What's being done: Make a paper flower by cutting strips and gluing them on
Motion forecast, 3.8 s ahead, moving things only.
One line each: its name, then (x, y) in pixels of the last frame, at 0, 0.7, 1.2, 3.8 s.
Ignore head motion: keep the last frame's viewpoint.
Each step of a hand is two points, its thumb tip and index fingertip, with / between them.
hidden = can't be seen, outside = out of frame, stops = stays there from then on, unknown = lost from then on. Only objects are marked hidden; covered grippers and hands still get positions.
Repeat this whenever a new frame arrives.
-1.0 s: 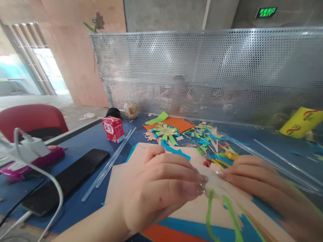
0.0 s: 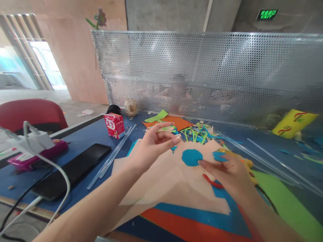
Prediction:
peach paper flower with blue centre and green loops: (192, 157) (190, 159) (190, 159) (213, 182)
left hand: (178, 139)/(173, 125) (178, 138)/(175, 131) (179, 137)/(177, 131) unknown
right hand: (199, 161)/(201, 158) (196, 161)/(201, 156) (196, 161)/(198, 157) (222, 177)/(209, 171)

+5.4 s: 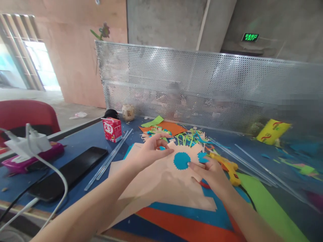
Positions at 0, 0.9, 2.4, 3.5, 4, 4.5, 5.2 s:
peach paper flower with blue centre and green loops: (182, 161) (181, 162) (185, 162) (181, 164) (181, 163) (186, 155) (182, 155)
left hand: (175, 150)/(172, 137) (171, 145)/(170, 135) (172, 144)/(167, 130) (176, 149)/(171, 138) (174, 146)/(168, 136) (166, 138)/(162, 134) (167, 141)/(166, 137)
right hand: (188, 161)/(189, 159) (186, 162)/(187, 160) (188, 162)/(190, 158) (188, 163)/(188, 161) (187, 162)/(189, 161) (192, 156)/(195, 157) (195, 156)/(198, 161)

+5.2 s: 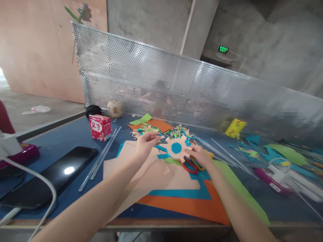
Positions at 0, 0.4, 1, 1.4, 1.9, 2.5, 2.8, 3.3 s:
left hand: (161, 137)/(159, 134) (164, 142)/(162, 133) (182, 165)/(181, 161) (191, 185)/(189, 167) (167, 143)/(167, 141) (164, 151)/(163, 146) (164, 156)/(164, 150) (162, 154)/(164, 146)
right hand: (184, 149)/(185, 153) (191, 142)/(190, 138) (178, 162)/(173, 161) (185, 181)/(181, 184) (237, 229)/outside (185, 148)/(185, 145) (181, 148)/(181, 147) (184, 137)/(181, 134)

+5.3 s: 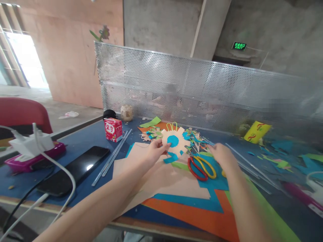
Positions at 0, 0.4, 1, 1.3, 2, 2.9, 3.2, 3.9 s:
peach paper flower with blue centre and green loops: (173, 141) (176, 145) (176, 150) (187, 137) (181, 146) (195, 137) (188, 146) (185, 152)
peach paper sheet: (147, 182) (147, 182) (147, 182) (147, 182) (147, 182) (147, 182) (147, 182) (140, 176)
left hand: (171, 144)/(169, 145) (176, 146)/(171, 148) (169, 141)/(168, 144) (169, 143)/(167, 139) (172, 143)/(170, 140) (169, 142)/(167, 139) (173, 149)/(173, 148) (148, 118)/(146, 114)
right hand: (206, 143)/(207, 147) (180, 149)/(182, 148) (182, 151)/(184, 148) (193, 142)/(193, 142) (187, 149)/(187, 150) (199, 141)/(203, 145) (192, 146)/(198, 151) (164, 186)/(159, 160)

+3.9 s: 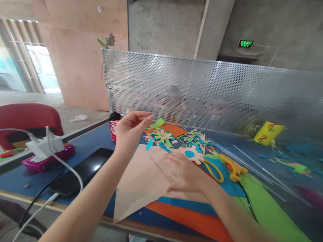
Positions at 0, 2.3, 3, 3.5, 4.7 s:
peach paper sheet: (144, 178) (157, 180) (160, 178) (155, 180) (159, 192)
blue paper strip: hidden (148, 175) (156, 200) (155, 222) hidden
left hand: (152, 121)/(150, 117) (151, 235)/(163, 217) (151, 201)/(159, 194) (159, 230)/(163, 212) (159, 157)/(158, 155)
right hand: (168, 190)/(163, 162) (184, 171)/(179, 167) (181, 149)/(177, 150) (172, 151)/(169, 150) (167, 170)/(171, 162)

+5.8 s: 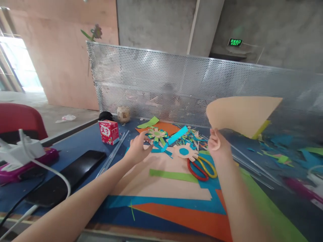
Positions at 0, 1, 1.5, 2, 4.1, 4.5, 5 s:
peach paper sheet: (242, 116) (233, 121) (208, 118) (185, 115) (131, 111) (134, 111) (150, 114)
blue paper strip: (177, 135) (147, 132) (153, 142) (153, 149) stops
scissors with red and yellow handles: (201, 167) (201, 167) (201, 167) (201, 167) (240, 163) (178, 137) (179, 133)
left hand: (152, 143)/(150, 135) (145, 127)/(148, 126) (155, 131)/(155, 133) (162, 146)/(162, 145) (129, 123)/(129, 127) (132, 123)/(127, 128) (148, 125)/(142, 123)
right hand: (214, 126)/(216, 132) (225, 130)/(225, 128) unknown

